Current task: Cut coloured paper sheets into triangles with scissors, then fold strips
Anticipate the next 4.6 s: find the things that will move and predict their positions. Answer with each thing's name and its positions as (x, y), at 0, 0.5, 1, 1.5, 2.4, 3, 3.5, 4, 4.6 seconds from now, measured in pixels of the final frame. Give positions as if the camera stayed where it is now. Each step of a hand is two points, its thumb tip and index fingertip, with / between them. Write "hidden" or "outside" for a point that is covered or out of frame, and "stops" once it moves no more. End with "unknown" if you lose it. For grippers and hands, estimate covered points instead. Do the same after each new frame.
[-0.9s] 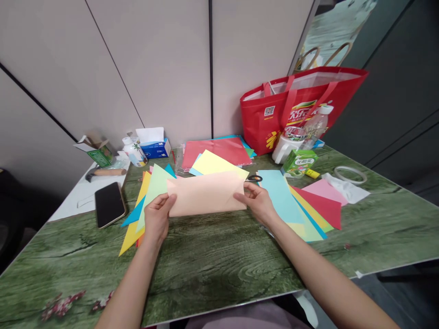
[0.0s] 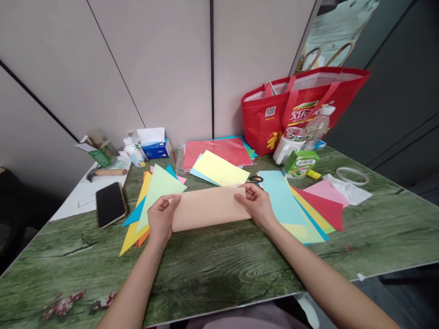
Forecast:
left hand: (181, 198)/(177, 198) (183, 200)/(173, 190) (180, 198)/(177, 197) stops
right hand: (236, 195)/(240, 189) (237, 194)/(238, 186) (239, 191)/(241, 184) (238, 191)/(240, 186) (239, 191)/(241, 187) stops

